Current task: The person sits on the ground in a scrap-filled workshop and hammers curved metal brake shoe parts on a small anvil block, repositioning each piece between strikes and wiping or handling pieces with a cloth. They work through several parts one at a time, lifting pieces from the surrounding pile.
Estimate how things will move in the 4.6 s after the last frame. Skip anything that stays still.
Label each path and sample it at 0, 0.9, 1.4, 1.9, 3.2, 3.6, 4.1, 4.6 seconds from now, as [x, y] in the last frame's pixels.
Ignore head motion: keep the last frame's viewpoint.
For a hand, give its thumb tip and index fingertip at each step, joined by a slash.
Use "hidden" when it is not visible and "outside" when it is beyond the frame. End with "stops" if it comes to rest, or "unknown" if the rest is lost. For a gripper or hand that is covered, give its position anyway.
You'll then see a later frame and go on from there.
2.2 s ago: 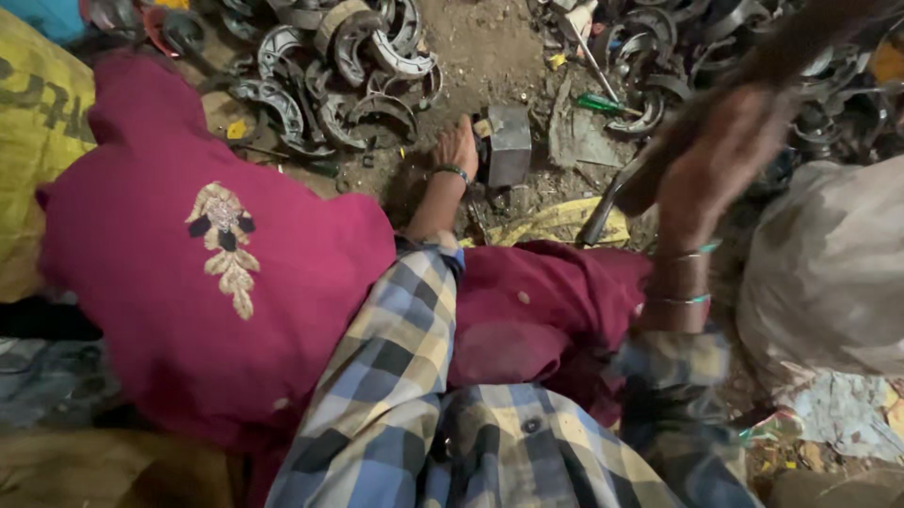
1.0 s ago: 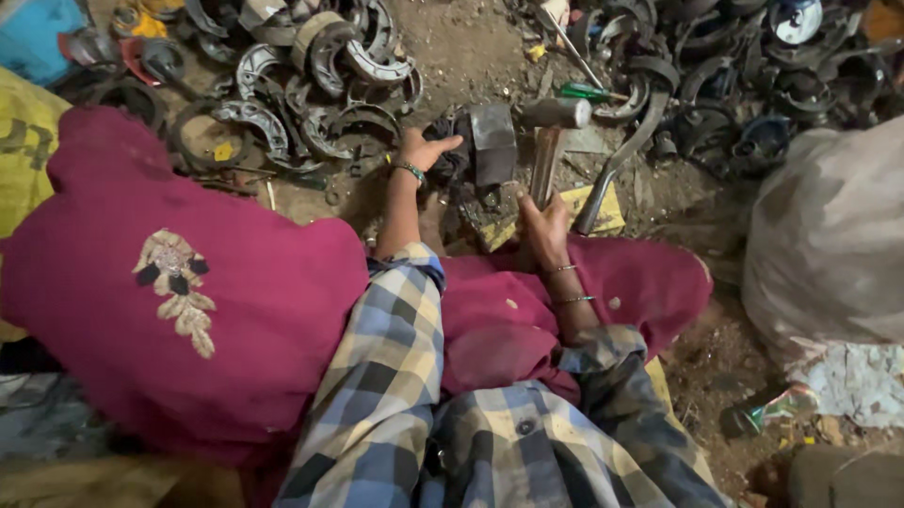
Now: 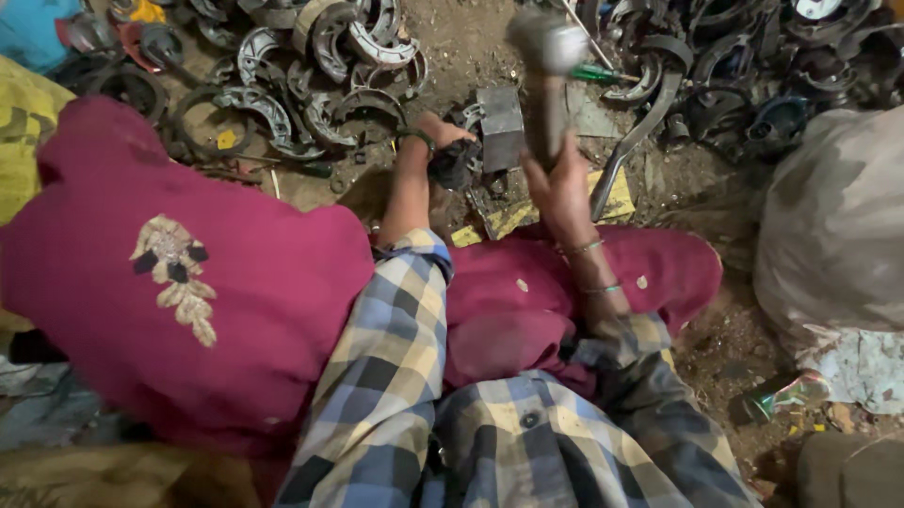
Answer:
wooden-handled hammer: [548, 99] [528, 125] [688, 37] [572, 124] [569, 158] stops
dark cloth rag: [452, 162] [472, 157] [459, 162] [464, 159] [458, 142] [485, 139] [479, 122] [509, 150]
curved metal brake part: [470, 116] [472, 115] [473, 114] [480, 113] [487, 120] [505, 168] [502, 167] [536, 156]
left hand: [482, 155]/[474, 136] [492, 119]/[471, 101] [492, 130]/[471, 130] [491, 131]/[470, 125] [477, 157]/[481, 107] [500, 147]/[497, 118] [490, 76]/[486, 74] [501, 165]/[524, 106]
right hand: [512, 141]/[543, 127] [506, 147]/[530, 135] [620, 78]/[639, 54] [544, 122]/[545, 145] [509, 135]/[532, 94] [520, 126]/[521, 102] [503, 144]/[508, 112] [523, 136]/[529, 105]

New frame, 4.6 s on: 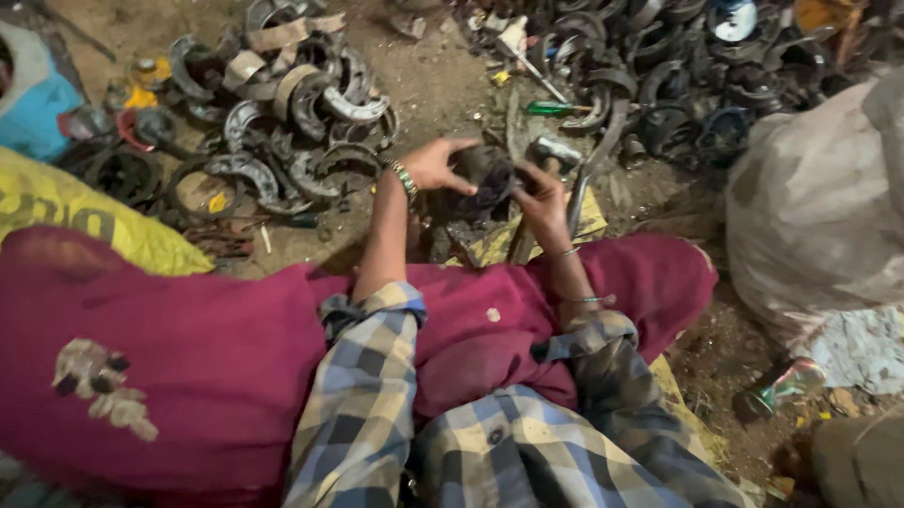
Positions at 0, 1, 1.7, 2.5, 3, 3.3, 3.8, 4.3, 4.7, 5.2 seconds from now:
dark cloth rag: [483, 181] [412, 151] [341, 120] [367, 86] [393, 139] [418, 168] [398, 179] [407, 179] [423, 184] [422, 182]
curved metal brake part: [508, 183] hidden hidden hidden hidden hidden hidden hidden hidden [439, 177]
left hand: [478, 196]/[492, 141] [436, 154]/[426, 121] [357, 89]/[312, 71] [384, 72]/[322, 47] [411, 140]/[394, 102] [436, 183]/[432, 152] [419, 190]/[411, 178] [432, 187]/[418, 173] [439, 201]/[427, 162] [435, 203]/[426, 160]
right hand: [493, 166]/[494, 138] [518, 232]/[520, 194] [706, 279]/[701, 255] [662, 248]/[664, 216] [427, 174]/[450, 120] [428, 199]/[443, 165] [416, 216]/[423, 184] [530, 199]/[549, 206] [511, 205]/[545, 213] [516, 173]/[519, 193]

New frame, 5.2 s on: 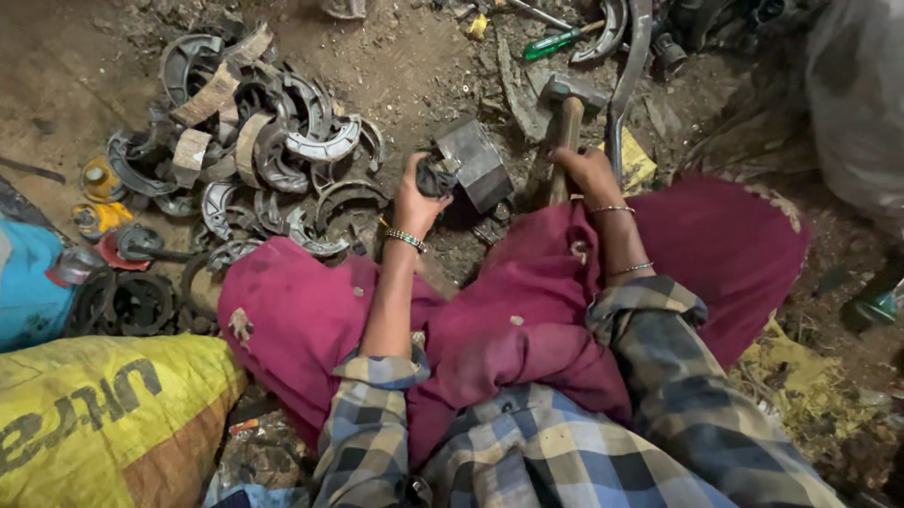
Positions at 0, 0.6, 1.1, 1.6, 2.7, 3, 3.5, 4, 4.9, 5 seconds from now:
wooden-handled hammer: [568, 134] [606, 98] [553, 134] [571, 110] [541, 109] [768, 69] [544, 155] [687, 80] [611, 122] [539, 148]
dark cloth rag: [435, 176] [444, 171] [459, 168] [467, 165] [469, 165] [462, 161] [472, 164] [474, 155] [475, 155] [469, 163]
curved metal brake part: [451, 165] [458, 161] [468, 157] [478, 153] [475, 151] [475, 151] hidden hidden hidden hidden
left hand: [457, 193]/[431, 152] [457, 179]/[434, 151] [471, 187]/[445, 152] [476, 180]/[450, 147] [468, 176]/[448, 145] [472, 179]/[445, 156] [477, 171]/[453, 150] [480, 175]/[456, 152] [463, 168]/[453, 150] [465, 173]/[452, 153]
right hand: [540, 140]/[547, 157] [560, 116]/[583, 95] [529, 182]/[564, 146] [553, 169]/[578, 138] [538, 161]/[532, 152] [710, 67]/[777, 6] [536, 193]/[561, 170] [648, 119]/[663, 87] [589, 151]/[613, 116] [549, 178]/[573, 153]

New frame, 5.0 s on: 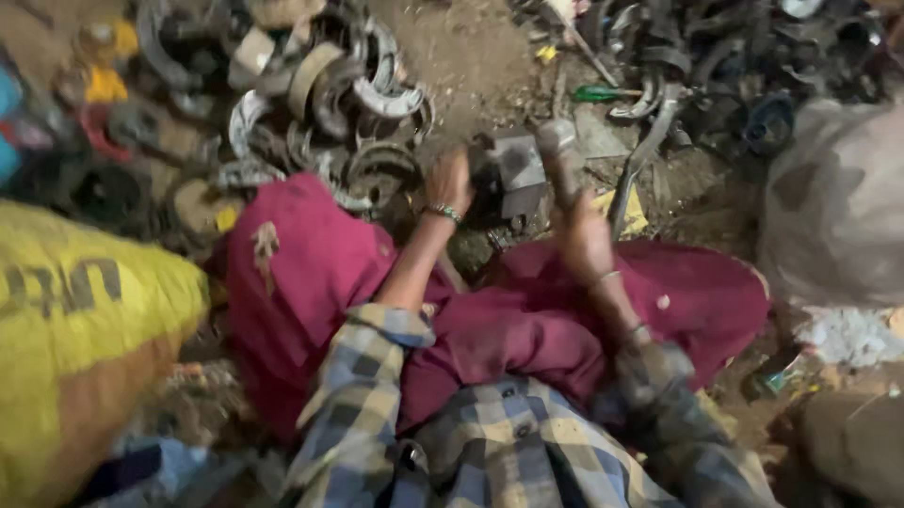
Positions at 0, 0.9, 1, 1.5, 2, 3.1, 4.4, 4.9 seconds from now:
wooden-handled hammer: [562, 176] [555, 188] [543, 184] [794, 199] [808, 168] [608, 160] [551, 192] [819, 195]
left hand: [474, 180]/[470, 158] [489, 196]/[473, 165] [490, 195]/[473, 167] [491, 196]/[472, 166] [490, 193]/[474, 165] [468, 183]/[466, 163] [485, 195]/[471, 165] [485, 196]/[469, 169]
right hand: [556, 207]/[581, 193] [552, 215]/[567, 204] [534, 207]/[555, 194] [638, 205]/[661, 183] [798, 196]/[767, 167] [575, 197]/[591, 199] [577, 202]/[588, 199] [767, 222]/[732, 195]

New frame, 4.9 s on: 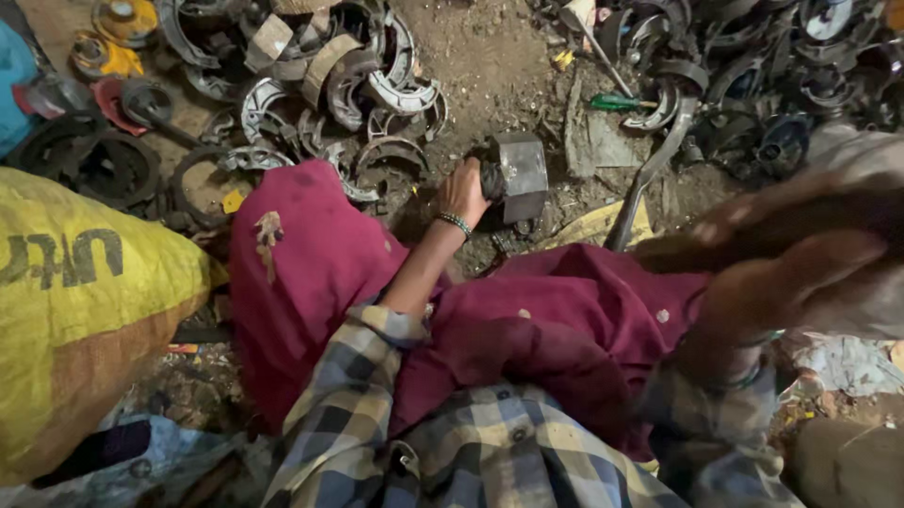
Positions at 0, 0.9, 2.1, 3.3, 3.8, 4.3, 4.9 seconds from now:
wooden-handled hammer: [826, 219] [544, 194] [827, 192] [607, 166] [556, 191] [822, 215] [678, 163]
left hand: [490, 198]/[477, 170] [486, 189]/[479, 159] [498, 199]/[480, 157] [499, 202]/[477, 144] stops
right hand: [771, 243]/[738, 212] [572, 216]/[594, 204] [740, 219]/[723, 192] [607, 207]/[608, 207] [563, 217]/[576, 211] [728, 244]/[702, 219] [658, 209]/[661, 205]

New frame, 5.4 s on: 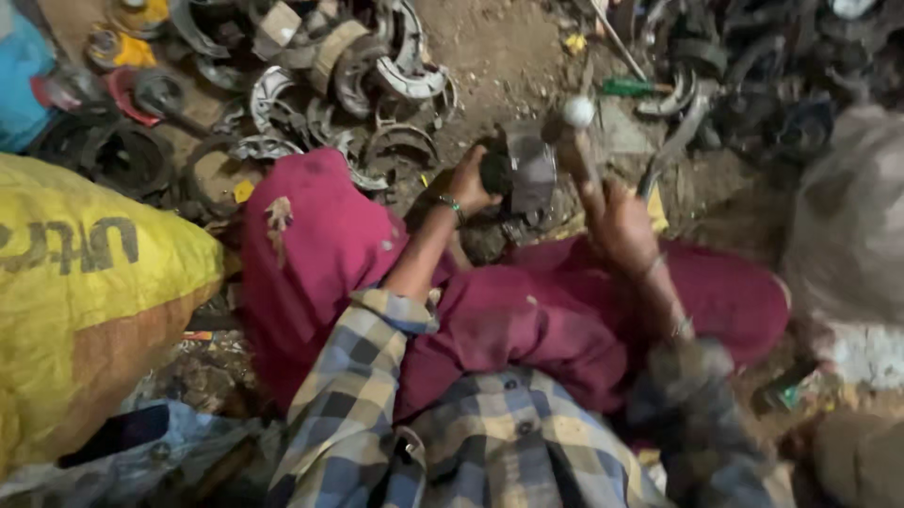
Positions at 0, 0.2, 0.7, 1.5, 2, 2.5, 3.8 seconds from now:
wooden-handled hammer: [583, 158] [598, 152] [588, 163] [599, 195] stops
dark cloth rag: [494, 171] [489, 171] [471, 165] [456, 197] [429, 160] [450, 163] [444, 170]
left hand: [511, 194]/[490, 132] [512, 195]/[491, 139] [479, 194]/[467, 140] [461, 204]/[466, 175] [442, 161]/[432, 140] [464, 169]/[453, 140] [477, 237]/[473, 232]
right hand: [585, 184]/[589, 198] [599, 149]/[589, 175] [551, 176]/[572, 148] [522, 189]/[518, 184] [799, 228]/[813, 208] [772, 230]/[801, 203] [551, 248]/[555, 242]

